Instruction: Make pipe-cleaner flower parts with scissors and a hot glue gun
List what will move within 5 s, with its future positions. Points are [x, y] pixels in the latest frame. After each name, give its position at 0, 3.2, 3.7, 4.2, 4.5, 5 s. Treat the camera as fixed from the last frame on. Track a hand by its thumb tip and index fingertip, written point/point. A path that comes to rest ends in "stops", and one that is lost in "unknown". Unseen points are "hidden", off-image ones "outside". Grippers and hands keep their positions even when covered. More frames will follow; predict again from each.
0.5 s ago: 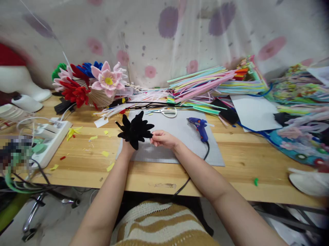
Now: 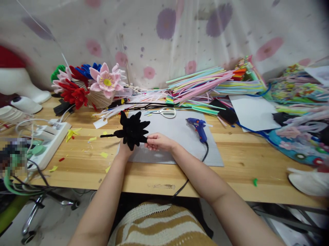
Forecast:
black pipe-cleaner flower: [133, 131] [143, 141] [141, 135] [141, 140] [144, 140] [145, 132]
left hand: [136, 137]/[136, 135] [137, 138]/[131, 127] [130, 136]/[129, 134] [132, 131]/[133, 126] [134, 141]/[144, 133] [132, 138]/[127, 120]
right hand: [146, 140]/[146, 146] [150, 135]/[149, 128] [148, 134]/[147, 125] [145, 135]/[142, 127] [144, 135]/[141, 129] [151, 129]/[148, 121]

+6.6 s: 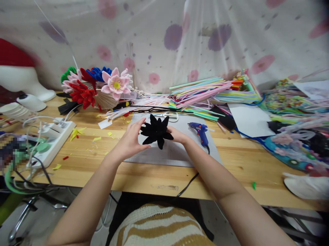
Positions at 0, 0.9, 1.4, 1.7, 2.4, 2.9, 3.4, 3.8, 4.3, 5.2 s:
left hand: [150, 145]/[148, 119] [152, 138]/[154, 132] [159, 145]/[160, 123] [159, 149]/[166, 127] [161, 143]/[158, 119] [158, 137]/[157, 126] [140, 129]/[136, 123] [165, 134]/[151, 125] [166, 139]/[156, 121] [158, 138]/[151, 119]
right hand: [160, 137]/[156, 135] [162, 137]/[158, 139] [160, 140]/[158, 139] [164, 139]/[162, 140] [165, 134]/[162, 135] [162, 134]/[157, 133] [163, 130]/[161, 128] [159, 132]/[158, 131] [163, 130]/[161, 129] [160, 133]/[159, 131]

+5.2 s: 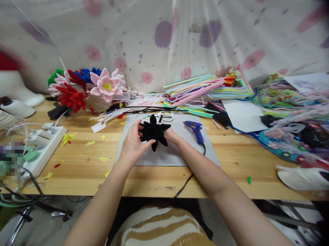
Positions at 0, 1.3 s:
black pipe-cleaner flower: [154, 132] [144, 132]
left hand: [152, 139]/[144, 121] [129, 133]/[128, 131]
right hand: [155, 134]/[154, 132] [146, 132]/[145, 132]

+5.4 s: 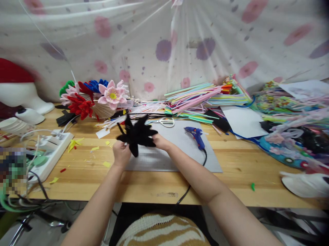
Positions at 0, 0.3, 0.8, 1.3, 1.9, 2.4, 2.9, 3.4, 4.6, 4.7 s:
black pipe-cleaner flower: [137, 134] [125, 132] [126, 124] stops
long black pipe cleaner: hidden hidden hidden hidden [151, 116] [151, 116] [151, 116] [151, 116] [162, 112] [163, 104]
left hand: [130, 140]/[131, 142] [115, 134]/[118, 134] [118, 127]/[117, 124] [120, 134]/[116, 132] [151, 139]/[151, 135] [147, 137]/[146, 139] [144, 134]/[142, 136] [155, 122]/[154, 123] [137, 132]/[137, 132] [143, 134]/[142, 133]
right hand: [142, 143]/[139, 134] [156, 146]/[153, 141] [161, 145]/[159, 144] [161, 145]/[159, 144] [163, 138]/[163, 140] [158, 127]/[157, 125] [159, 128]/[156, 125] [164, 117]/[161, 116] [150, 128]/[147, 127] [150, 132]/[151, 131]

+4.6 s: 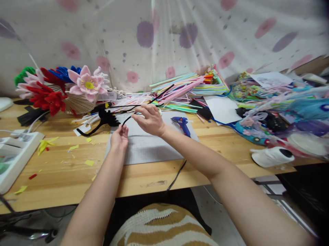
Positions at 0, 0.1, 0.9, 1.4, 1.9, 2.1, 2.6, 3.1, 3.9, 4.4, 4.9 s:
long black pipe cleaner: [148, 104] [148, 95] [174, 126] [174, 121] [164, 118] [166, 117] [172, 117] [180, 127] [169, 108] [177, 128] [149, 115]
left hand: [122, 126]/[122, 126] [128, 128]/[128, 127] [142, 128]/[141, 129] [140, 129]/[140, 129] [142, 130]/[142, 130] [143, 129]/[143, 131] [144, 133]/[143, 134] [141, 126]/[141, 128] [145, 135]/[144, 138] [142, 125]/[144, 128] [149, 136]/[146, 138]
right hand: [135, 120]/[132, 120] [136, 125]/[137, 124] [142, 126]/[143, 126] [141, 127]/[144, 129] [142, 126]/[144, 128] [142, 125]/[145, 127] [142, 126]/[143, 129] [145, 123]/[148, 129] [141, 128]/[145, 131] [147, 121]/[149, 126] [142, 127]/[147, 130]

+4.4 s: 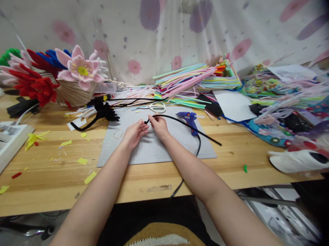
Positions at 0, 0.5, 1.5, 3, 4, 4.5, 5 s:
long black pipe cleaner: [184, 124] [152, 107] [172, 115] [156, 106] [159, 96] [165, 112] [170, 104]
left hand: [143, 120]/[145, 123] [152, 132]/[148, 134] [140, 121]/[140, 123] [148, 127]/[145, 130] [147, 127]/[145, 129] [140, 119]/[141, 122] [145, 124]/[143, 127]
right hand: [149, 115]/[152, 121] [143, 122]/[149, 125] [145, 119]/[148, 120] [145, 122]/[149, 123] [145, 121]/[149, 123] [147, 119]/[150, 120] [145, 121]/[147, 122]

